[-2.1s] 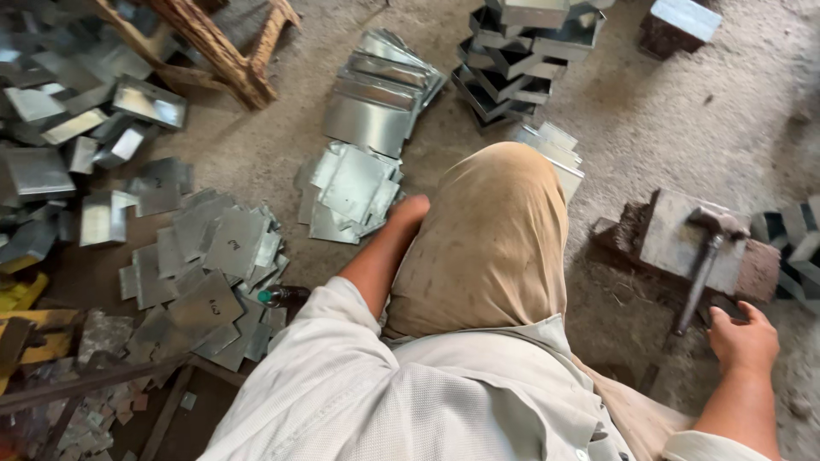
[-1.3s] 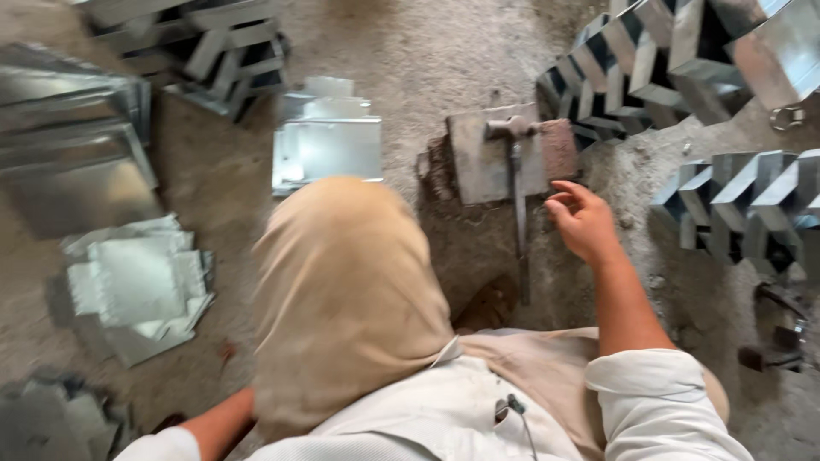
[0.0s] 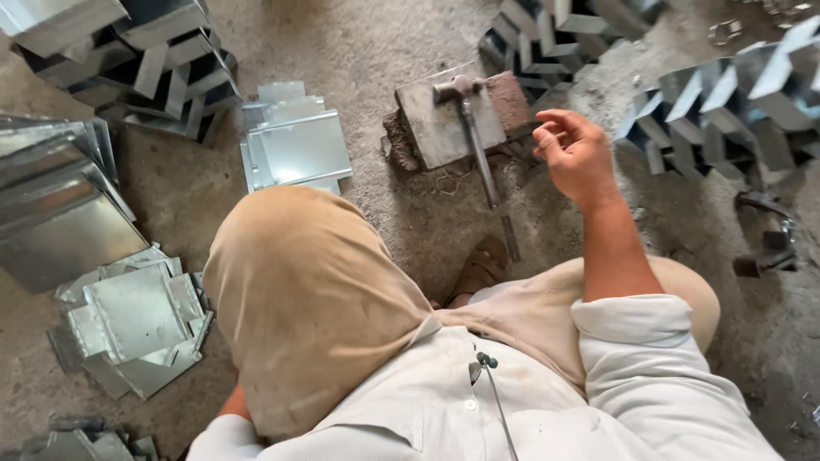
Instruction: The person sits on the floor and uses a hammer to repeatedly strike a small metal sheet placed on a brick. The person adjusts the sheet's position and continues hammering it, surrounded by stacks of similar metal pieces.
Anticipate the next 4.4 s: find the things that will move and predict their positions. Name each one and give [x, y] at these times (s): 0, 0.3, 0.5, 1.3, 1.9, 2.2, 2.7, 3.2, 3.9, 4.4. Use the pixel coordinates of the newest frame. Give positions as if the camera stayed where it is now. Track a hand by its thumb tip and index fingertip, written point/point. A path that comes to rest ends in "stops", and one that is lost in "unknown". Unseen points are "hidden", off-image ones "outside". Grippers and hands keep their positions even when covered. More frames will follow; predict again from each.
ball-peen hammer: [471, 128] [471, 128] [471, 128] [471, 128] [471, 128] [471, 128] [492, 157] [470, 143] [435, 184] [428, 182]
grey metal anvil slab: [450, 115] [450, 115] [450, 115] [450, 115] [450, 115] [450, 115] [474, 142] [466, 137] [437, 177] [430, 174]
red brick: [457, 122] [457, 122] [457, 122] [457, 122] [457, 122] [457, 122] [480, 150] [471, 148] [448, 185] [441, 182]
left hand: [259, 260]/[255, 258] [256, 268]/[254, 264] [250, 269]/[249, 263] [406, 133]/[404, 117] [431, 122]/[428, 141] [431, 137]/[438, 147] [415, 116]/[412, 142] [420, 108]/[410, 124] [412, 124]/[401, 135] [406, 124]/[396, 131]
right hand: [539, 129]/[539, 115] [578, 194]/[571, 173] [619, 231]/[610, 208] [661, 267]/[656, 246] [602, 135]/[601, 136] [577, 126]/[573, 137] [548, 147]/[547, 149] [532, 157]/[530, 162] [539, 190]/[534, 199] [507, 195]/[506, 168]

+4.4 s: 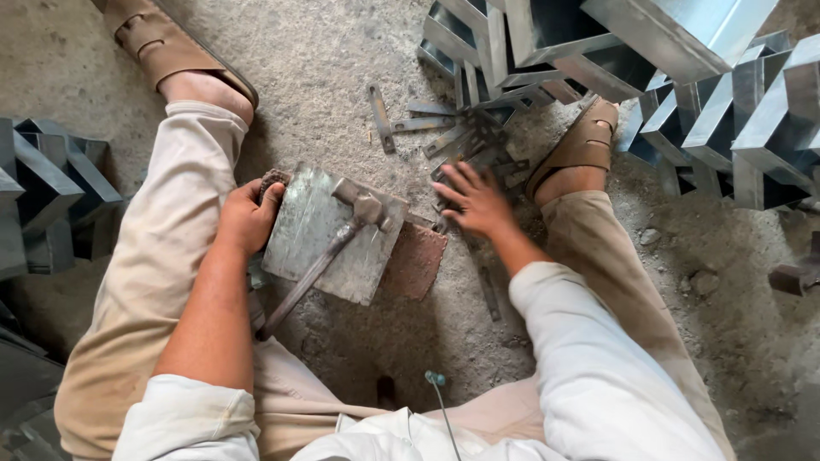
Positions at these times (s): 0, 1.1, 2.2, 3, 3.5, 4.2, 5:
ball-peen hammer: [336, 245] [350, 244] [350, 203] [377, 180] stops
grey metal anvil slab: [334, 233] [350, 229] [350, 200] [379, 176] stops
red brick: [351, 238] [366, 238] [362, 201] [391, 178] stops
bunch of small metal strips: [474, 156] [501, 190] stops
left hand: [282, 189]/[278, 194] [295, 183]/[291, 197] [277, 193]/[283, 199] [138, 363]/[229, 251] [210, 240]/[205, 245] [267, 242]/[270, 239] [272, 238]/[226, 246]
right hand: [441, 213]/[433, 181] [463, 220]/[446, 223] [448, 142]/[459, 126] [307, 379]/[289, 321] [338, 351]/[315, 303] [338, 352]/[317, 299] [341, 347]/[321, 295]

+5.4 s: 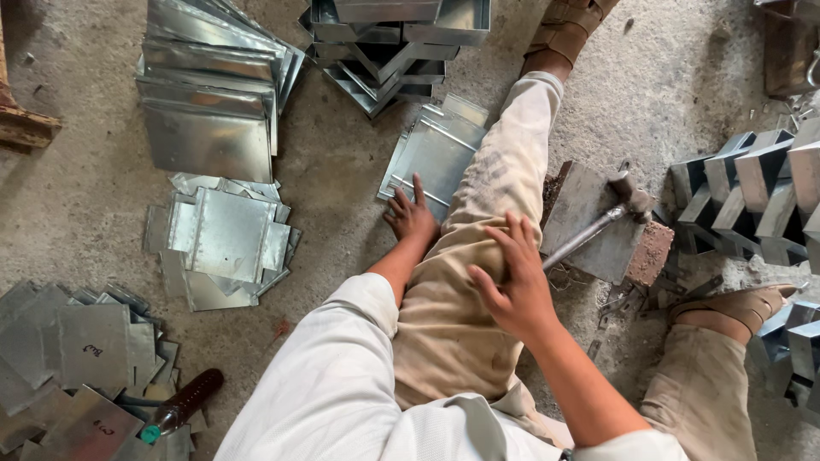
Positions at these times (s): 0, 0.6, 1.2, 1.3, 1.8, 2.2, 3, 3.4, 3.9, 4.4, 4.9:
ball-peen hammer: [598, 225] [598, 225] [598, 225] [598, 225] [598, 225] [644, 268] [618, 229] outside outside [792, 235] [685, 223]
notched metal sheet with folded ribs: [430, 163] [407, 179] [376, 189] [361, 193] [526, 171] [579, 207] [566, 228] [577, 232] stops
left hand: [432, 215]/[411, 173] [403, 217]/[360, 182] [337, 175]/[327, 169] [313, 166]/[301, 161] [399, 109]/[399, 114] [495, 155]/[493, 160] [519, 193]/[487, 155] [528, 195]/[500, 148] [528, 193]/[503, 147] stops
right hand: [475, 271]/[490, 228] [463, 254]/[467, 228] [462, 286]/[469, 250] [470, 294]/[478, 263] [554, 271]/[537, 266] [594, 303]/[590, 314] [596, 266]/[609, 261] [732, 310]/[743, 312] [739, 294]/[728, 298] [710, 281]/[698, 284] [646, 271]/[649, 274]

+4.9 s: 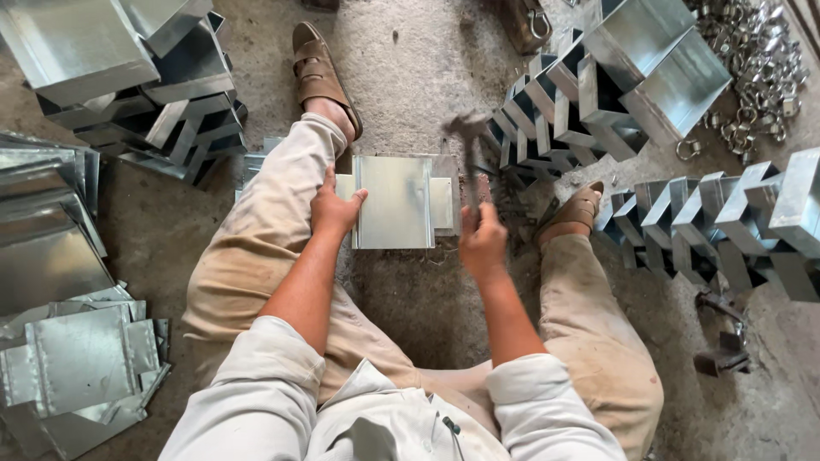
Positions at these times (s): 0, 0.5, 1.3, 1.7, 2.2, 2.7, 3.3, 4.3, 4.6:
ball-peen hammer: [471, 164] [447, 193] [548, 142] [455, 191] [473, 187] [603, 221] [569, 226] [562, 158] [448, 206]
right hand: [469, 213]/[474, 214] [450, 229]/[458, 230] [509, 207]/[505, 213] [460, 228]/[467, 229] [478, 228]/[475, 230] [518, 224]/[512, 226] [495, 235]/[495, 232] [514, 214]/[515, 224] [457, 241]/[463, 240]

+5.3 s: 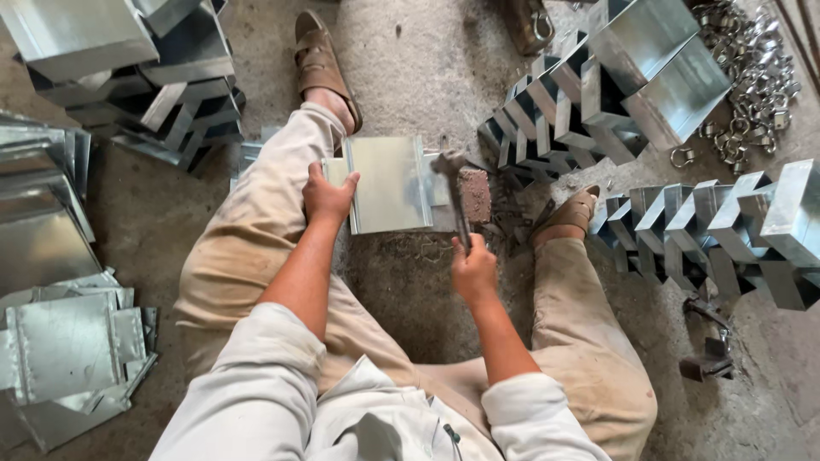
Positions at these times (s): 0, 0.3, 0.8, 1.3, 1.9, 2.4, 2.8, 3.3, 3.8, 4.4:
ball-peen hammer: [456, 199] [695, 238] [630, 172] [506, 177] [541, 177] [466, 190] [542, 229] [663, 271] [630, 219] [648, 234]
notched metal sheet with folded ribs: [388, 183] [388, 178] [388, 177] [387, 179] [388, 176] [384, 173] [384, 166] stops
right hand: [457, 233]/[465, 237] [547, 227]/[542, 220] [539, 225]/[534, 223] [490, 228]/[492, 233] [513, 229]/[511, 234] [466, 238]/[473, 243] [501, 245]/[502, 244] [527, 240]/[523, 242] [524, 239]/[522, 248] [539, 238]/[533, 243]

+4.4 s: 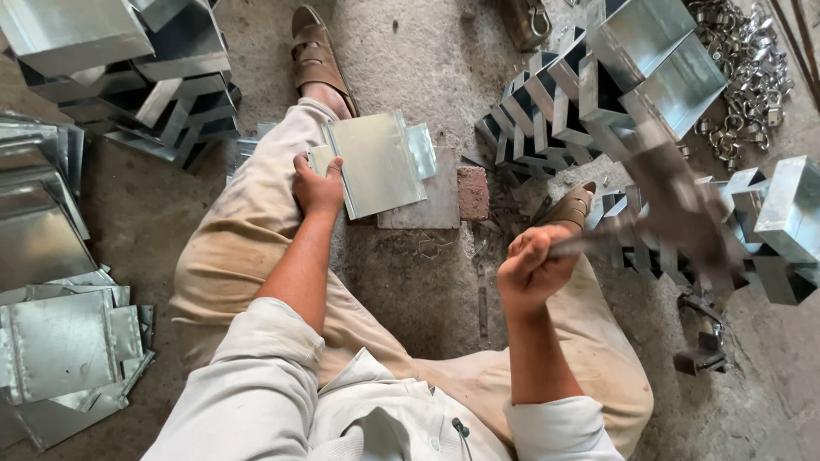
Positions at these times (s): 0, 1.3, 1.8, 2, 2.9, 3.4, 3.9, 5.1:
ball-peen hammer: [634, 230] [453, 230] [549, 244] [524, 253] [469, 224] [451, 231] [654, 279] [639, 206]
notched metal sheet with folded ribs: [374, 164] [371, 161] [393, 191] [386, 199] [373, 180] [370, 178] [378, 198] [380, 208]
left hand: [339, 157]/[306, 152] [335, 160]/[308, 158] [341, 211]/[369, 193] [313, 212]/[335, 163] [348, 169]/[299, 165] [347, 170]/[291, 154] [359, 185]/[304, 157] [358, 188]/[304, 158]
right hand: [529, 236]/[523, 240] [459, 268]/[467, 271] [524, 263]/[503, 265] [525, 270]/[497, 273] [474, 242]/[462, 265] [452, 250]/[456, 264] [594, 275]/[566, 231] [574, 219]/[548, 206]

